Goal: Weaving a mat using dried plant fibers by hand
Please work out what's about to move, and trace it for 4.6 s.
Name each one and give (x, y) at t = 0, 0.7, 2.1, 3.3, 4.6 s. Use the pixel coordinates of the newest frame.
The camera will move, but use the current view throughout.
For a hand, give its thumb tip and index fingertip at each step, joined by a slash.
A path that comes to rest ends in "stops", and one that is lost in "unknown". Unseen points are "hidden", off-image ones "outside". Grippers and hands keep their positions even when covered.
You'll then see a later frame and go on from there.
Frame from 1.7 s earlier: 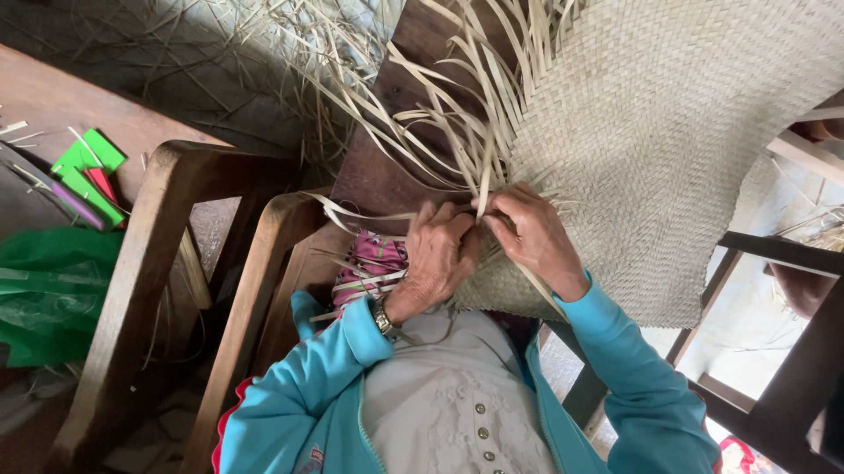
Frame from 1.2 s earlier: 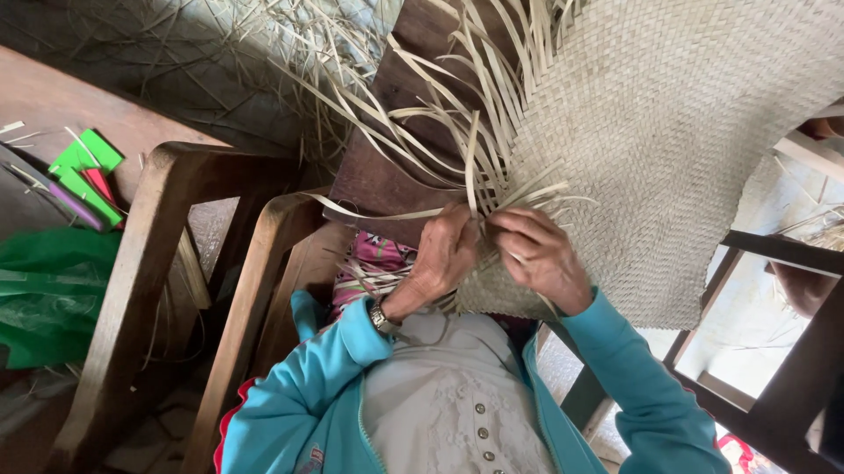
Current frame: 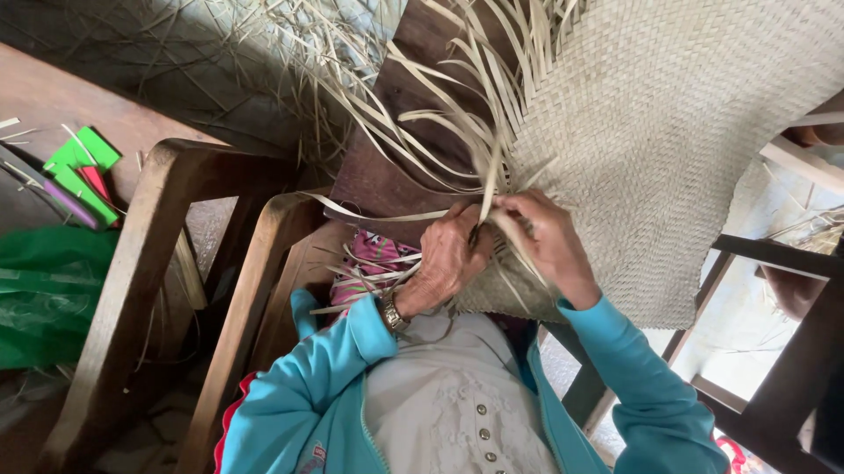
woven straw mat with loose fiber strips: (626, 153) (626, 151) (627, 153) (661, 135) (654, 132)
left hand: (490, 228)/(481, 226) (490, 216)/(481, 223) (490, 221)/(491, 216) (506, 221)/(497, 221) (504, 219)/(488, 229)
right hand: (495, 218)/(495, 205) (510, 244)/(507, 229) (523, 228)/(521, 220) (520, 208)/(517, 193) (626, 213)/(602, 227)

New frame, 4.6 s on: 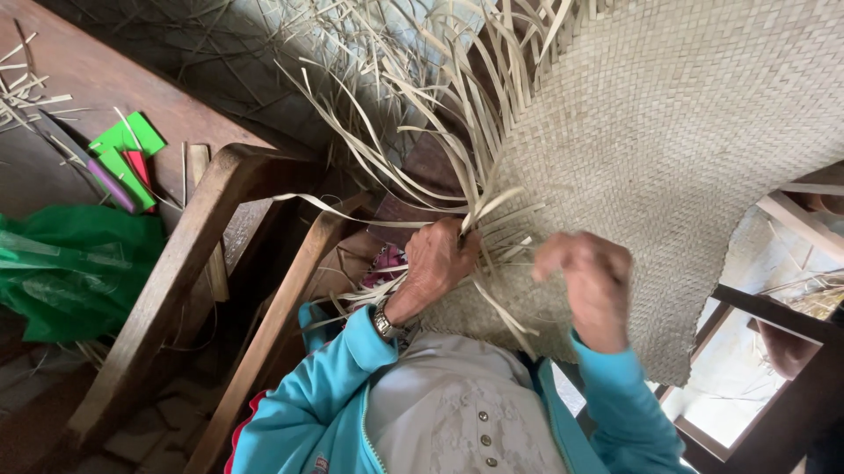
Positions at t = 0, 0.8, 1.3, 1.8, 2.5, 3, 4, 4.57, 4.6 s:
woven straw mat with loose fiber strips: (624, 176) (624, 180) (625, 181) (620, 182) (612, 183) stops
left hand: (472, 241)/(457, 249) (474, 235)/(469, 225) (474, 228)/(460, 222) (459, 244)/(446, 240) (439, 267)/(455, 255) (432, 273)/(439, 244) (451, 258)/(448, 253) (457, 252)/(451, 253) (458, 251)/(451, 253)
right hand: (567, 250)/(545, 261) (478, 249)/(485, 247) (526, 230)/(519, 241) (480, 237)/(482, 234) (458, 264)/(441, 237) (463, 265)/(445, 263) (460, 247)/(465, 249) (490, 222)/(496, 223) (494, 219)/(500, 219)

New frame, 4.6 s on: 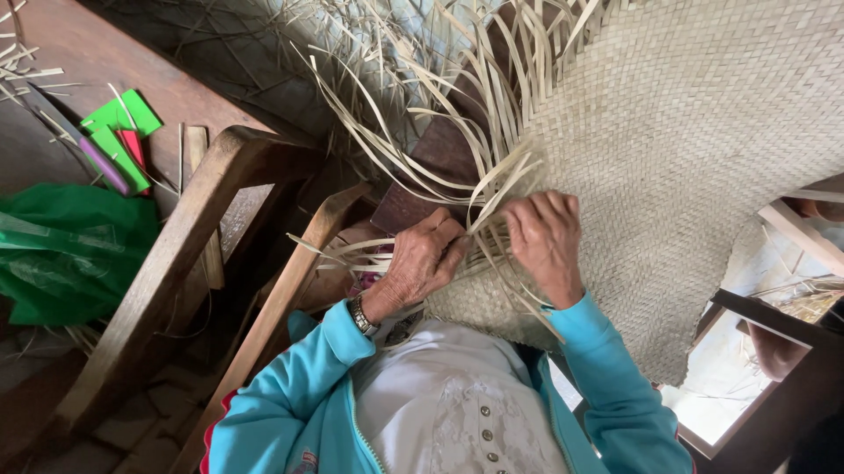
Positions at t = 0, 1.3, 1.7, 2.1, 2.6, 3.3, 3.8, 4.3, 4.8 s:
left hand: (469, 240)/(462, 241) (455, 233)/(447, 232) (450, 231)/(449, 233) (463, 227)/(451, 228) (462, 239)/(459, 234) (462, 229)/(462, 230) (472, 228)/(464, 228) (474, 241)/(472, 232) (481, 236)/(475, 228)
right hand: (506, 210)/(511, 211) (469, 210)/(462, 197) (468, 226)/(470, 223) (481, 246)/(480, 235) (485, 220)/(483, 228) (489, 233)/(481, 236) (482, 243)/(490, 236) (490, 220)/(487, 226) (492, 218)/(484, 205)

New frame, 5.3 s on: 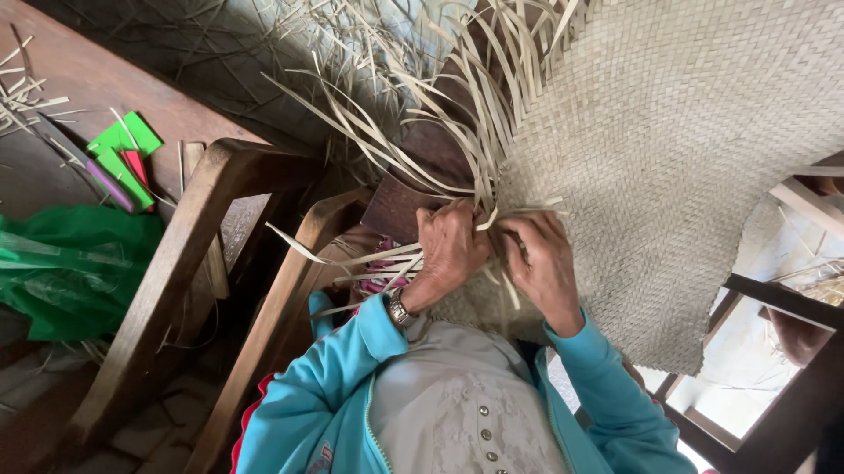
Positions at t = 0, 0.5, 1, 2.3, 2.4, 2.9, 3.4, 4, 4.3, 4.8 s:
left hand: (480, 224)/(473, 228) (483, 237)/(483, 227) (495, 236)/(485, 229) (482, 234)/(472, 226) (482, 234)/(472, 227) (486, 219)/(474, 216) (469, 238)/(460, 232) (453, 226)/(448, 221) (454, 226)/(452, 228) (464, 248)/(462, 230)
right hand: (502, 233)/(494, 227) (497, 224)/(490, 227) (509, 221)/(495, 224) (558, 223)/(537, 252) (518, 212)/(512, 211) (501, 220)/(500, 219) (483, 233)/(475, 229) (475, 233)/(467, 202) (474, 244)/(463, 247) (484, 224)/(477, 223)

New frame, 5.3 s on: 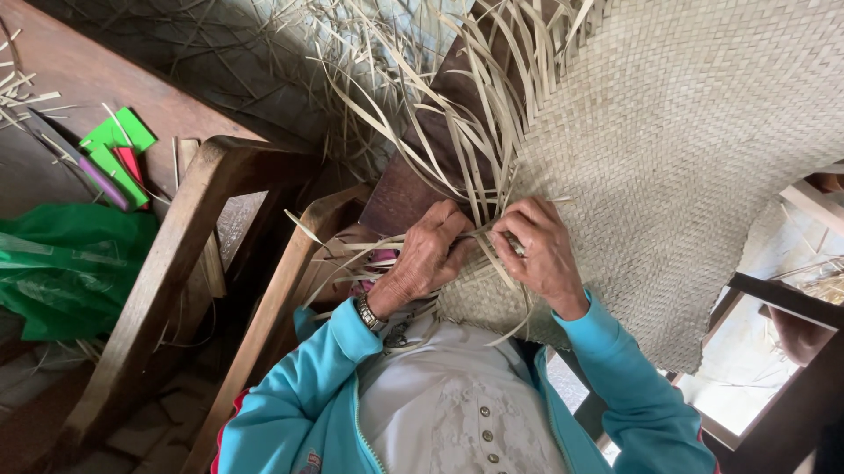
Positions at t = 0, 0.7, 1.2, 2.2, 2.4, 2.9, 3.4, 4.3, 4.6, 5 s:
left hand: (472, 241)/(468, 234) (477, 236)/(469, 235) (473, 237)/(465, 235) (467, 228)/(464, 229) (462, 233)/(465, 231) (475, 221)/(465, 223) (474, 221)/(471, 223) (476, 226)/(474, 226) (469, 229)/(471, 230) (483, 217)/(476, 223)
right hand: (491, 235)/(496, 235) (521, 208)/(522, 202) (485, 234)/(481, 232) (483, 215)/(477, 203) (486, 221)/(478, 215) (493, 241)/(491, 236) (487, 240)/(487, 233) (498, 231)/(495, 222) (485, 230)/(482, 213) (496, 230)/(488, 229)

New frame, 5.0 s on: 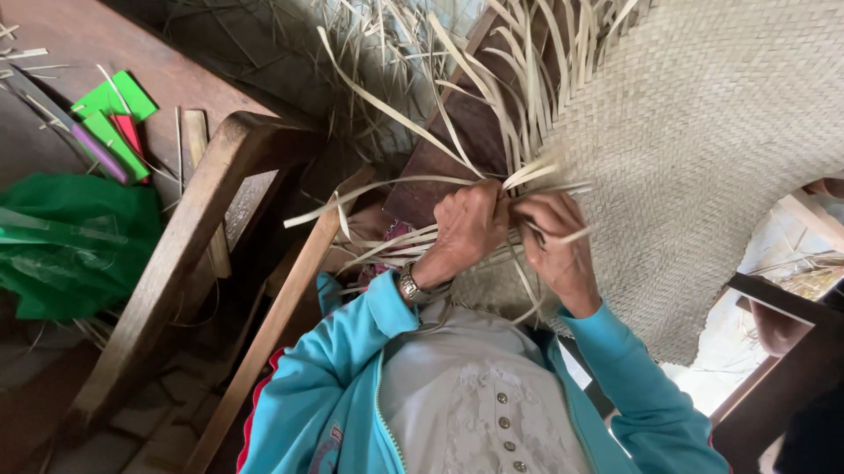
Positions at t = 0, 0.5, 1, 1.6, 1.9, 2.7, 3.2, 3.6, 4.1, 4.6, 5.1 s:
woven straw mat with loose fiber strips: (646, 163) (654, 162) (656, 160) (661, 163) (666, 165) (671, 167) stops
left hand: (505, 203)/(495, 209) (501, 215)/(502, 211) (513, 210)/(509, 202) (510, 208)/(505, 202) (506, 227)/(508, 208) (516, 201)/(512, 198) (516, 209)/(511, 195) (520, 208)/(519, 192) (520, 204)/(493, 204) (522, 202)/(500, 195) (496, 213)/(489, 212)
right hand: (520, 217)/(512, 216) (529, 208)/(517, 217) (529, 200)/(528, 190) (530, 221)/(531, 213) (536, 202)/(524, 212) (536, 215)/(533, 210) (571, 224)/(555, 228) (541, 200)/(536, 190) (519, 255)/(531, 256) (499, 292)/(502, 288) (542, 233)/(522, 225)

